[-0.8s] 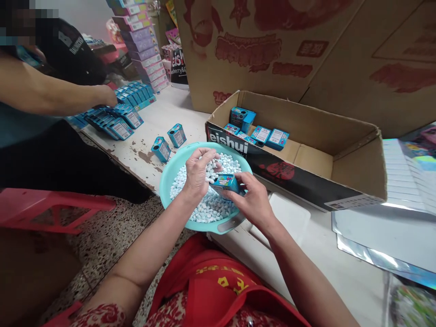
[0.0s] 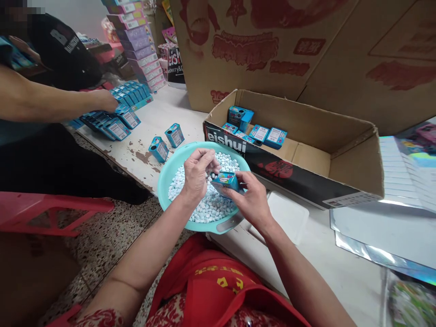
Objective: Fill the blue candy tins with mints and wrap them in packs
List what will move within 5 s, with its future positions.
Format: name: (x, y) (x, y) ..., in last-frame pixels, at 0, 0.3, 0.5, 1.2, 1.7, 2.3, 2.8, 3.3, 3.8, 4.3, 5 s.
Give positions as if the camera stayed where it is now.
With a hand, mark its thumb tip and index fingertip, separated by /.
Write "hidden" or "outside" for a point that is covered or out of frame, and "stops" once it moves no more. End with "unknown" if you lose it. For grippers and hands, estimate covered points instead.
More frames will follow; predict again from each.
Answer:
blue candy tin: (225, 182) (224, 182) (224, 183) (239, 177) (220, 185) (226, 183) (224, 182) (226, 183) (226, 185) (241, 186) (294, 213)
left hand: (217, 149)/(214, 157) (220, 150)/(218, 157) (209, 145)/(210, 151) (212, 187)/(209, 188) (201, 143)/(203, 151) (212, 144)/(209, 153) (217, 144)/(216, 153) (219, 144)/(218, 151) (223, 144)/(222, 150) (210, 162)/(209, 166) (219, 187)/(215, 188)
right hand: (223, 187)/(228, 179) (223, 188)/(226, 180) (228, 190)/(231, 179) (240, 181)/(247, 170) (220, 188)/(223, 180) (222, 187)/(228, 179) (224, 186)/(228, 178) (225, 188)/(229, 178) (226, 191)/(230, 180) (247, 192)/(255, 180) (306, 224)/(325, 212)

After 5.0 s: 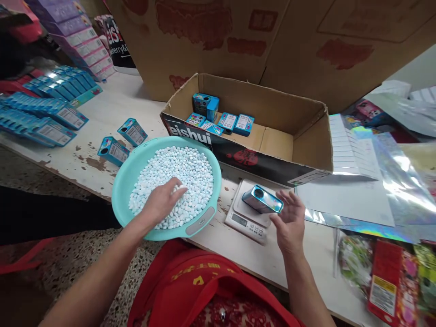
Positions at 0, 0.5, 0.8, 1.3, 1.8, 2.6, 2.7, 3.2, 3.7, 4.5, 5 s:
blue candy tin: (262, 200) (262, 199) (262, 199) (262, 200) (232, 194) (235, 189) (233, 189) (158, 171) (114, 159) (108, 162) (108, 162)
blue candy tin: (215, 130) (215, 130) (215, 130) (215, 130) (215, 130) (215, 130) (215, 130) (215, 130) (239, 149) (292, 193) (317, 250)
left hand: (185, 188)/(181, 189) (171, 174)/(171, 177) (172, 169)/(170, 180) (180, 180)/(176, 175) (210, 182)/(210, 184) (216, 164)/(218, 168) (218, 183)/(217, 184) unknown
right hand: (271, 209)/(287, 194) (305, 209)/(303, 205) (293, 209)/(290, 201) (261, 206)/(268, 197) (234, 202)/(237, 192) (232, 198)/(236, 189) (229, 199)/(233, 189) (237, 133)/(241, 124) unknown

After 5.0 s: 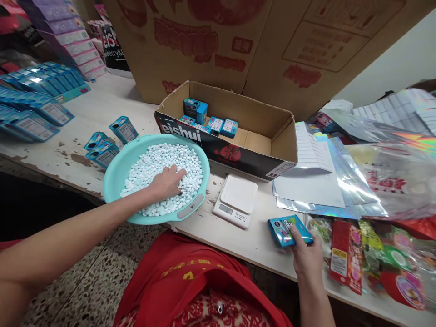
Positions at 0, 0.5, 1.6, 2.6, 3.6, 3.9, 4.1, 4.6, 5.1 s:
blue candy tin: (290, 231) (268, 233) (192, 167) (177, 173) (187, 165) (189, 162) (188, 167) (171, 176) (172, 176)
left hand: (177, 187)/(183, 174) (176, 169)/(171, 167) (141, 150)/(143, 157) (164, 142)/(161, 145) (176, 160)/(174, 156) (182, 177)/(181, 172) (172, 182)/(171, 178) (145, 139)/(142, 147) (155, 142)/(152, 148)
right hand: (291, 224)/(301, 225) (265, 250)/(259, 220) (188, 162)/(196, 153) (167, 180)/(174, 169) (182, 169)/(191, 157) (183, 162)/(193, 152) (182, 168)/(190, 158) (159, 184)/(164, 172) (161, 182)/(168, 171)

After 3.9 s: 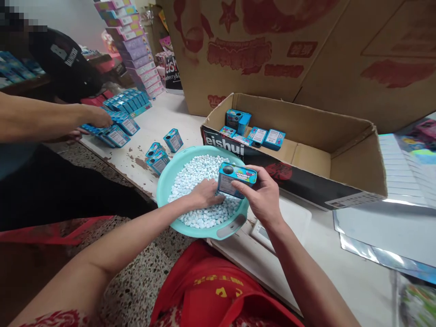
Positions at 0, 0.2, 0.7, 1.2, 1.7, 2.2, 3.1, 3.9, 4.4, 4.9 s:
blue candy tin: (236, 180) (234, 184) (215, 190) (216, 190) (218, 188) (219, 192) (306, 212) (300, 215) stops
left hand: (223, 190)/(222, 185) (213, 194)/(213, 190) (197, 155)/(193, 161) (206, 158)/(202, 162) (209, 157)/(204, 161) (209, 155)/(207, 164) (210, 204)/(210, 194) (210, 189)/(207, 190) (214, 189)/(212, 186) (218, 199)/(217, 196)
right hand: (231, 181)/(241, 169) (228, 185)/(236, 174) (204, 197)/(209, 186) (207, 195)/(213, 185) (210, 193)/(215, 183) (211, 195)/(216, 184) (306, 214)/(317, 206) (349, 238)/(349, 232) (331, 232)/(336, 227) (318, 231)/(320, 227)

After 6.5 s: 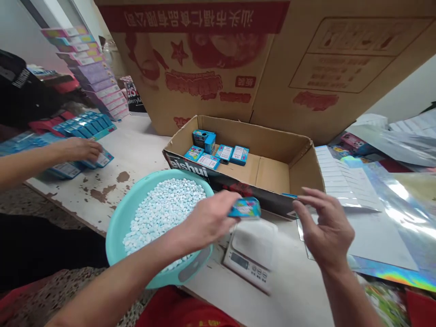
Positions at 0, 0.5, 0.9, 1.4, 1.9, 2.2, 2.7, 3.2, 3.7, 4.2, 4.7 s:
blue candy tin: (244, 208) (138, 171) (90, 161) stops
blue candy tin: (240, 155) (238, 154) (238, 162) (236, 175) (276, 155) (195, 228) (176, 224) (176, 219) (174, 220) (176, 216) (190, 217)
left hand: (238, 218)/(241, 201) (137, 169)/(132, 167) (171, 188)/(170, 181) (194, 221)/(194, 218) (177, 212)/(175, 213) (157, 195)/(157, 203) (158, 185)/(157, 188) (160, 186)/(158, 186) (154, 182)/(158, 198) (158, 187)/(163, 191) (179, 205)/(176, 208)
right hand: (295, 202)/(297, 199) (235, 157)/(238, 146) (228, 163)/(237, 154) (239, 181)/(238, 171) (280, 154)/(288, 146) (185, 226)/(197, 209) (164, 233)/(172, 218) (164, 229)/(172, 213) (162, 227)/(170, 212) (163, 225)/(173, 208) (181, 224)/(194, 206)

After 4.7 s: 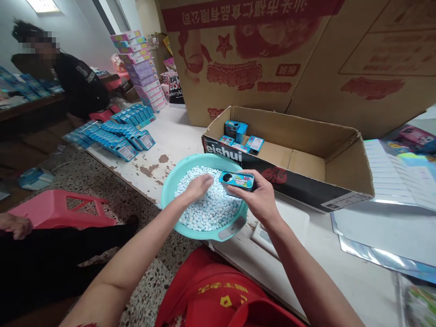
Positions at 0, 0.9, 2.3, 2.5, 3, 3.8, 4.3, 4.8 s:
blue candy tin: (237, 183) (217, 191) (220, 186) (221, 186) (230, 186) (220, 189) (235, 192) (301, 214)
left hand: (219, 179)/(215, 181) (203, 157)/(202, 162) (209, 150)/(206, 164) (211, 150)/(206, 163) (202, 155)/(197, 165) (213, 153)/(210, 164) (200, 154)/(201, 160) (215, 205)/(206, 194)
right hand: (229, 187)/(238, 176) (210, 194)/(214, 186) (211, 191)/(216, 182) (211, 191)/(218, 182) (224, 189)/(231, 179) (212, 193)/(217, 183) (228, 196)/(235, 184) (295, 213)/(306, 208)

